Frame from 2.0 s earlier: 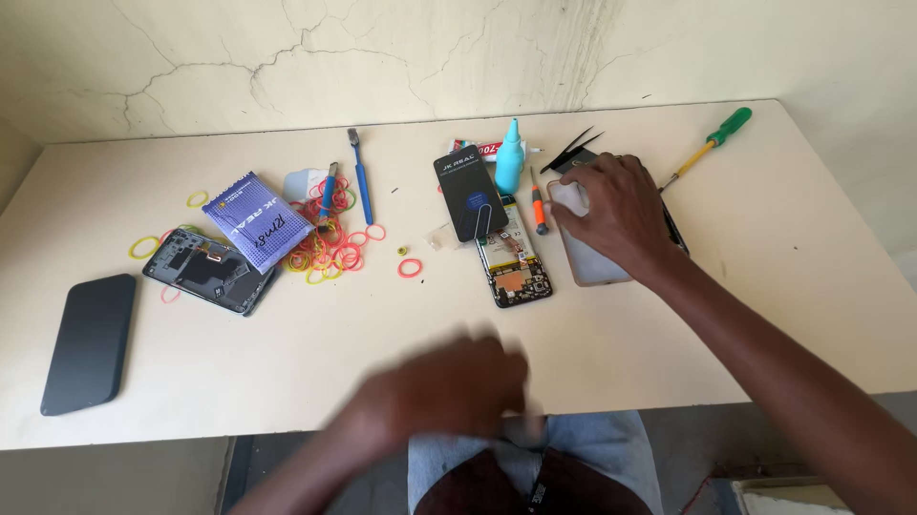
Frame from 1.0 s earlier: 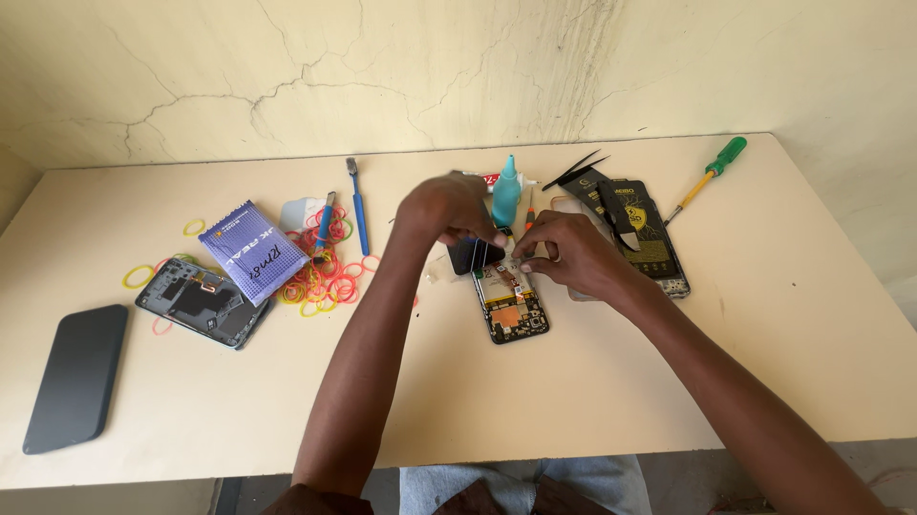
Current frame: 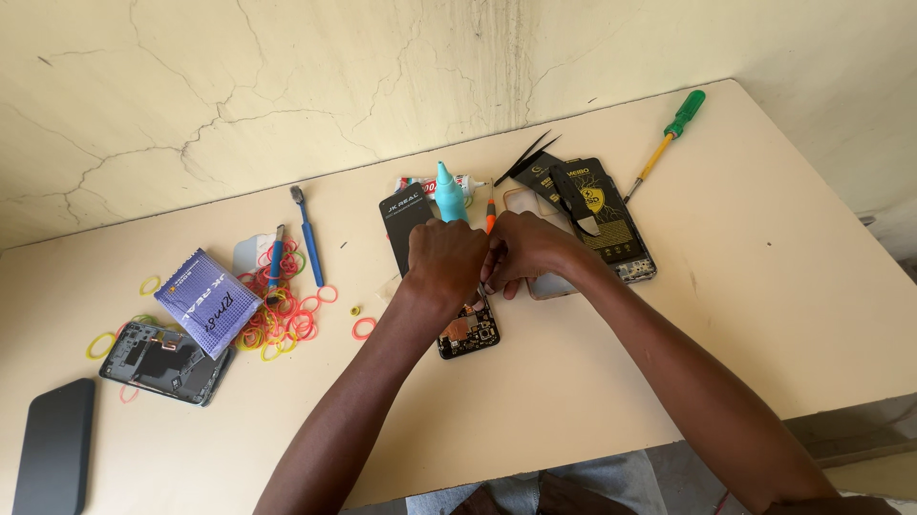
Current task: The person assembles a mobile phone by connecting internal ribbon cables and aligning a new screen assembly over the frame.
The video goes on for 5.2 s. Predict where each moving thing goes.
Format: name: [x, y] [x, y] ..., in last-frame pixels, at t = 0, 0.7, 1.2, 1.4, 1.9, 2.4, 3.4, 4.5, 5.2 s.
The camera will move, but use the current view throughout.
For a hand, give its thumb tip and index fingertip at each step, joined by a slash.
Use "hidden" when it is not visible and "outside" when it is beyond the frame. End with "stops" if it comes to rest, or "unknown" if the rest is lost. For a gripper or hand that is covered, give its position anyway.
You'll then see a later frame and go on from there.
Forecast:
black replacement phone screen: [407, 223] [407, 223] [407, 223] [407, 223] [407, 223] [407, 223] [421, 235] [427, 234] [414, 195]
open phone frame with battery: [463, 318] [463, 316] [461, 315] [463, 316] [461, 315] [459, 311] [432, 308] stops
left hand: [470, 308]/[465, 271] [478, 308]/[468, 276] [473, 315]/[472, 284] [473, 315]/[471, 277] [467, 316]/[473, 268] [465, 317]/[468, 265] [393, 204]/[366, 221] [396, 236]/[364, 200] [381, 199]/[369, 176]
right hand: [494, 290]/[495, 281] [495, 287]/[500, 280] [500, 295]/[501, 283] [497, 293]/[495, 281] [494, 294]/[496, 285] [491, 297]/[494, 285] [434, 242]/[452, 193] [438, 243]/[428, 230] [451, 244]/[429, 232]

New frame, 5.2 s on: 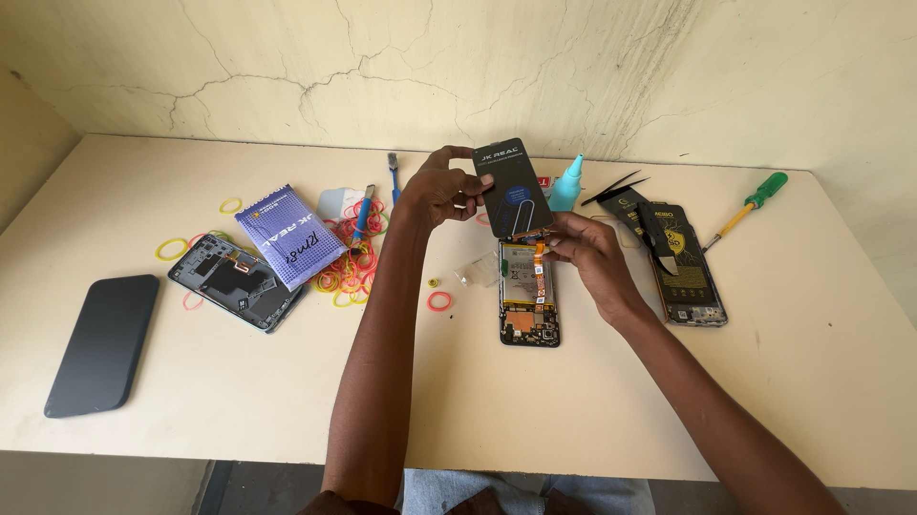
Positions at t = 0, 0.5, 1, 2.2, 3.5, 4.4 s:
black replacement phone screen: [512, 187] [514, 169] [521, 159] [518, 171] [519, 204] [531, 196]
small orange screwdriver: [567, 233] [567, 233] [567, 233] [567, 233] [572, 239] [594, 268]
left hand: [490, 182]/[474, 158] [495, 165]/[488, 139] [505, 158]/[503, 125] [499, 169]/[501, 145] [507, 192]/[489, 169] [546, 317]/[551, 270]
right hand: [556, 240]/[536, 223] [556, 249]/[533, 241] [560, 237]/[549, 232] [516, 325]/[532, 326] [586, 267]/[589, 264] [609, 278]/[600, 279]

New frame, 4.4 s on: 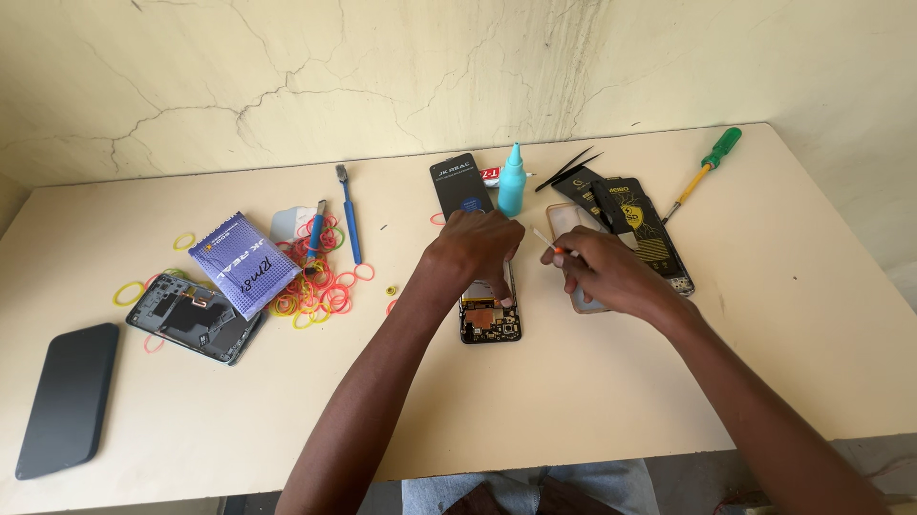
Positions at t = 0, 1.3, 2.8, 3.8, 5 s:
black replacement phone screen: [463, 189] [463, 189] [463, 189] [463, 198] [493, 197]
open phone frame with battery: [489, 299] [490, 297] [494, 291] [479, 301] [439, 293]
turquoise squeeze bottle: [512, 183] [512, 183] [512, 183] [512, 184] [551, 168]
small orange screwdriver: [556, 249] [545, 289] [551, 289] [542, 172] [548, 206]
left hand: [502, 308]/[500, 260] [503, 310]/[510, 258] [500, 312]/[476, 228] [518, 261]/[433, 185] [487, 265]/[448, 181]
right hand: [555, 260]/[549, 261] [543, 294]/[522, 287] [541, 292]/[524, 286] [495, 201]/[524, 150] [519, 207]/[532, 220]

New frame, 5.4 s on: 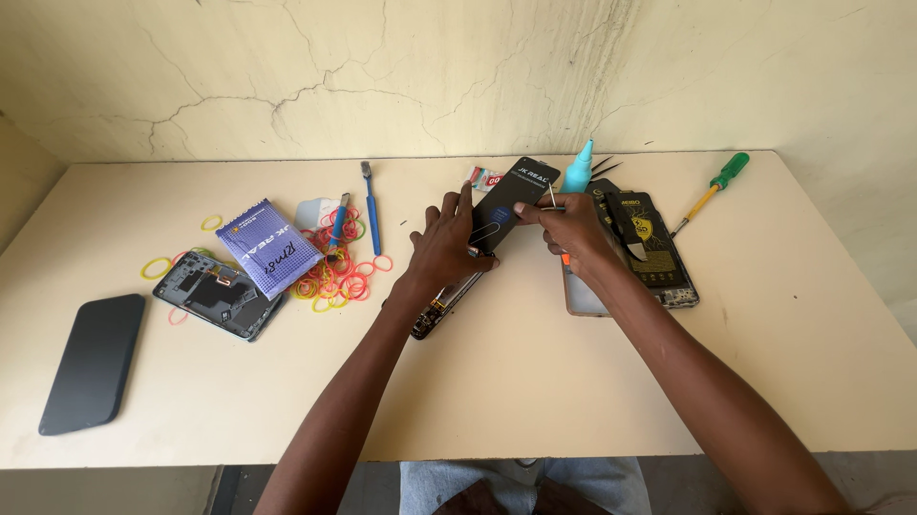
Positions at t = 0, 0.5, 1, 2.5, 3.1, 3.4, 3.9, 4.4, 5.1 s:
black replacement phone screen: [512, 203] [569, 237] [607, 239] [597, 233] stops
open phone frame with battery: [446, 296] [471, 305] [510, 288] [501, 275] [503, 275] [502, 276] [503, 277] [505, 280] [510, 267]
small orange screwdriver: [562, 240] [620, 291] [682, 295] [538, 294] [539, 292] [540, 291] [543, 288] [544, 288] hidden
left hand: [496, 273]/[466, 186] [532, 305]/[534, 207] [564, 295]/[574, 203] [480, 283]/[515, 242] [482, 280]/[522, 239] [479, 284]/[520, 241] [482, 283]/[521, 234] [492, 259]/[522, 225] [488, 266]/[528, 227]
right hand: [518, 210]/[523, 217] [570, 249]/[576, 263] [630, 256]/[632, 270] [525, 300]/[517, 294] [531, 297]/[521, 290] [532, 298]/[524, 291] [534, 295]/[524, 285] [531, 300]/[523, 279] [532, 280]/[536, 274]

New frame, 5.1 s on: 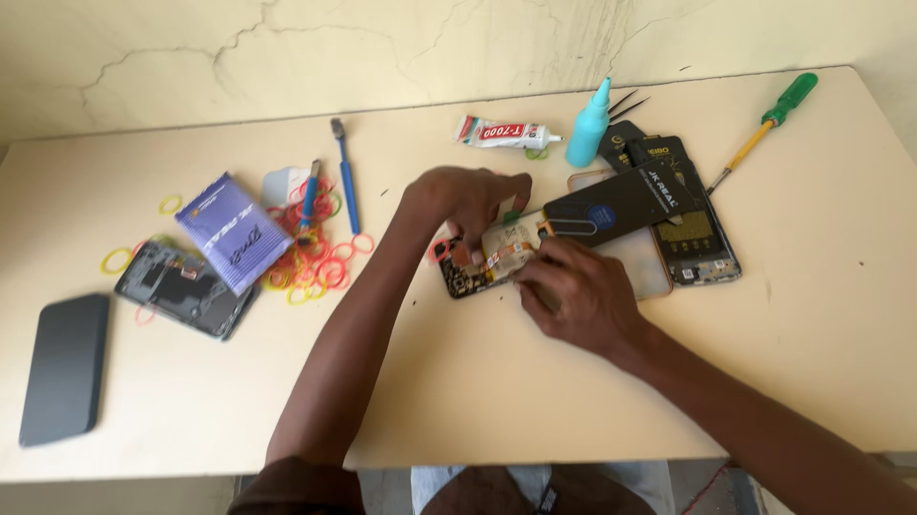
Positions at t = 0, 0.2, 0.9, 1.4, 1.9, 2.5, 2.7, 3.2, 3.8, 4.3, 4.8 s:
open phone frame with battery: [496, 257] [492, 251] [473, 272] [471, 270] [472, 265] stops
left hand: [469, 261]/[513, 204] [466, 242]/[511, 211] [428, 264]/[441, 248] [424, 269]/[446, 255] [436, 262]/[438, 217] [442, 260]/[440, 224] [443, 250]/[438, 220] [446, 249]/[443, 224] [433, 242]/[430, 225] [443, 262]/[433, 238] [443, 261]/[438, 245]
right hand: [521, 285]/[525, 278] [521, 288]/[525, 282] [494, 310]/[500, 303] [494, 303]/[501, 296] [495, 301]/[501, 294] stops

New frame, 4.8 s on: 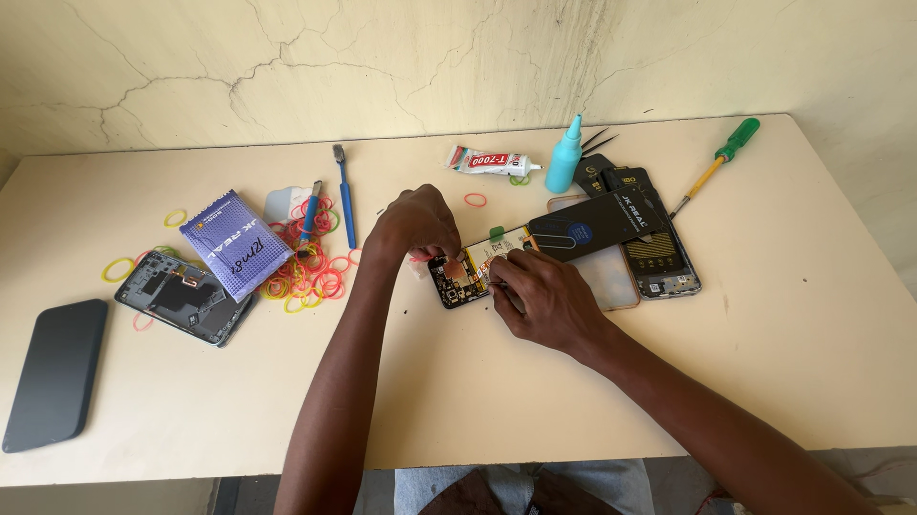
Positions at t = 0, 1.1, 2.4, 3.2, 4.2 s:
left hand: [451, 261]/[448, 247] [458, 283]/[465, 230] [458, 279]/[472, 229] stops
right hand: [497, 288]/[505, 282] [508, 291]/[496, 285] [511, 290]/[501, 284] stops

